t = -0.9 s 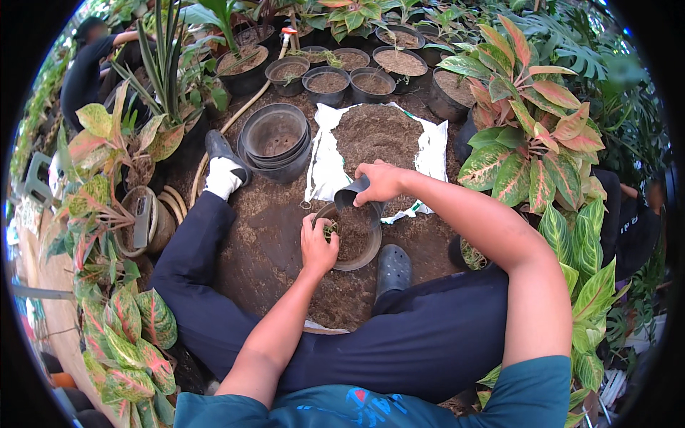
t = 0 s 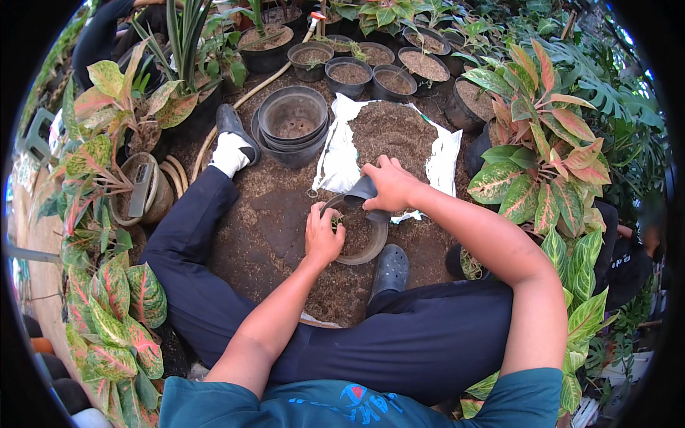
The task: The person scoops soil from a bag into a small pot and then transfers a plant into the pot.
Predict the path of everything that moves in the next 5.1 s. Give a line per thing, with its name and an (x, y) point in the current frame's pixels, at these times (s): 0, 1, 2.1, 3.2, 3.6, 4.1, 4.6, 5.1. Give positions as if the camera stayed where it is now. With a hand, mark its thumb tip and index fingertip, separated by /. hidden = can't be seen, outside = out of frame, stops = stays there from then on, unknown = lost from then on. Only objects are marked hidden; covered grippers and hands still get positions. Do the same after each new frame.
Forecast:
small black plastic scoop pot: (367, 196) (378, 185) (404, 201) (394, 180) (375, 194) (377, 192) (373, 191) (366, 196)
right hand: (367, 208)/(366, 173) (382, 180)/(391, 161) (396, 201)/(418, 189) (402, 175)/(413, 171) (385, 187)/(389, 170) (381, 190)/(387, 171) (375, 201)/(381, 168) (364, 208)/(371, 173)

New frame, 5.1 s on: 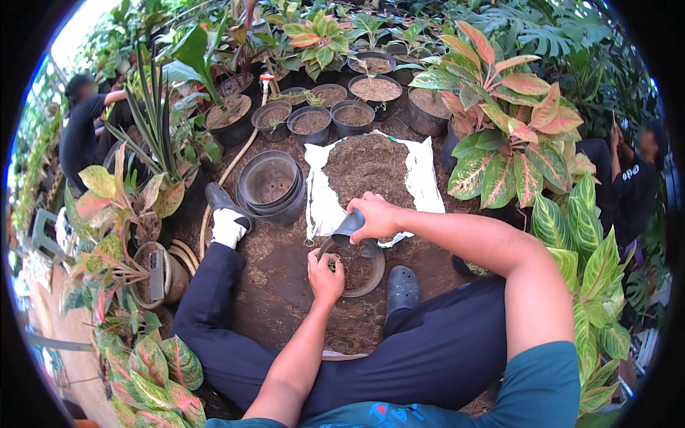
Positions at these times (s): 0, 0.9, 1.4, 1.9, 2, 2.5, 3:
small black plastic scoop pot: (354, 231) (400, 223) (375, 217) (384, 195) (383, 199) (351, 232) (360, 232)
right hand: (355, 242)/(353, 209) (390, 222)/(414, 204) (367, 209)/(388, 197) (384, 189)/(394, 183) (383, 192)/(391, 183) (358, 228)/(357, 205) (364, 231)/(362, 203)

